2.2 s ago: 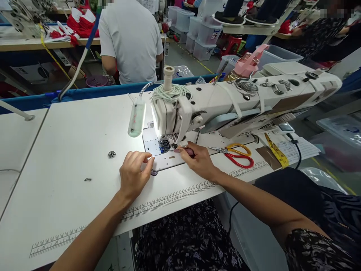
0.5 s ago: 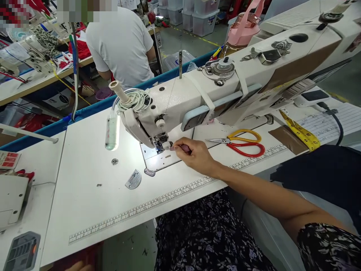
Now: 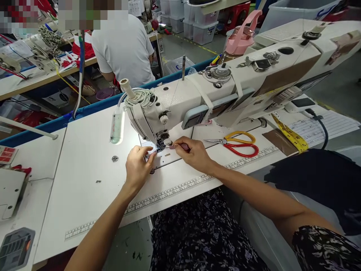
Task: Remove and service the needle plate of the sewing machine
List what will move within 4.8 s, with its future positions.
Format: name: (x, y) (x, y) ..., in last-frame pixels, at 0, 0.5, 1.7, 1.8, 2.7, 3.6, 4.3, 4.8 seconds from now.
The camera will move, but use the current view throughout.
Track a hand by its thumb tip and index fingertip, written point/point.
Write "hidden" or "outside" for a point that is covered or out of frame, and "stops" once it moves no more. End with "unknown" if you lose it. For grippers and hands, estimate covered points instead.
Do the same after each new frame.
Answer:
left hand: (153, 153)/(152, 150) (156, 154)/(154, 152) (153, 154)/(153, 152) (149, 156)/(152, 152) stops

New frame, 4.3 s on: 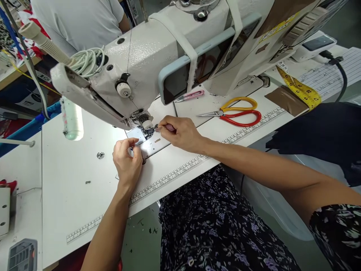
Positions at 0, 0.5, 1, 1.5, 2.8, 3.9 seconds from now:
pink-handled awl: (166, 127) (169, 124) (162, 130) (158, 133) (166, 126) (168, 124)
right hand: (162, 126)/(161, 130) (162, 124)/(162, 128) (158, 130)/(157, 130) (157, 134)/(155, 131) (162, 126)/(162, 130) (163, 126)/(164, 130)

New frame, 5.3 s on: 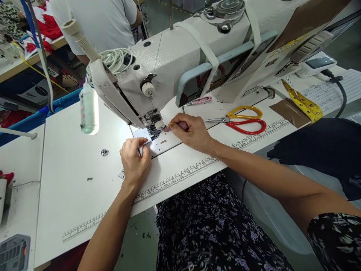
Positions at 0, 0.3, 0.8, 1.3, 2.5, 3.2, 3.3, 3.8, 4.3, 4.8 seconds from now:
semicircular metal needle plate: (122, 175) (122, 175) (122, 175) (122, 175) (122, 175) (146, 207) (144, 199) (136, 167) stops
pink-handled awl: (178, 126) (177, 127) (178, 125) (185, 125) (211, 136) (201, 166) (191, 169) (160, 165) (157, 173) (159, 170)
left hand: (144, 146)/(148, 142) (145, 146)/(148, 142) (144, 142)/(145, 143) (133, 153)/(135, 156) unknown
right hand: (170, 127)/(171, 132) (169, 129)/(170, 133) (171, 126)/(171, 130) (183, 126)/(178, 121) (216, 137)/(205, 129) (188, 171)/(188, 169) (180, 172)/(178, 168) (164, 173)/(154, 160) (165, 175)/(155, 165) (165, 171)/(156, 161)

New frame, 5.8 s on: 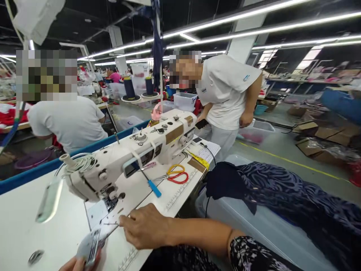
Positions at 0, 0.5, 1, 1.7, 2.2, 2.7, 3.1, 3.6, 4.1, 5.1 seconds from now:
semicircular metal needle plate: hidden hidden (91, 243) (98, 240) (98, 244) (99, 244) (98, 248) (98, 248) (97, 248) (97, 244)
pink-handled awl: (119, 224) (121, 228) (124, 233) (129, 232) (124, 245) (131, 230) (133, 231) (136, 227) (132, 236) (133, 229)

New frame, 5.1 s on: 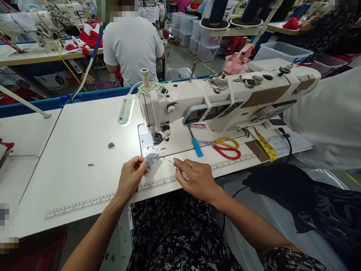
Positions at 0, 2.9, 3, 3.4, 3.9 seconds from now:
semicircular metal needle plate: (151, 160) hidden (160, 166) (153, 162) (148, 160)
pink-handled awl: (177, 166) (182, 165) (190, 163) (167, 170) (172, 162)
right hand: (179, 167)/(174, 160) (169, 167)/(173, 169) (177, 162)/(179, 167) (170, 175)/(163, 166) (175, 167)/(169, 159)

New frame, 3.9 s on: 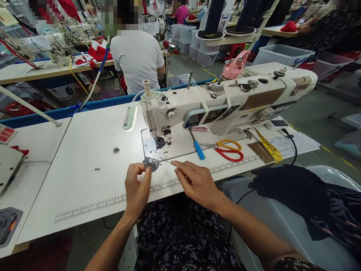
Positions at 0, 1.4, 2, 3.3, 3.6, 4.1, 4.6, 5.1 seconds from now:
semicircular metal needle plate: (151, 163) (138, 150) stops
pink-handled awl: (174, 165) (176, 138) (170, 140) (163, 143) (165, 146) (165, 148) (167, 149) (169, 150)
left hand: (150, 167)/(149, 173) (136, 154)/(135, 158) stops
right hand: (177, 170)/(171, 162) (184, 141)/(176, 139) (177, 143)/(169, 141) (164, 145)/(163, 142) (167, 149)/(165, 147) (167, 150)/(165, 148) (168, 150)/(165, 147) (170, 153)/(163, 146)

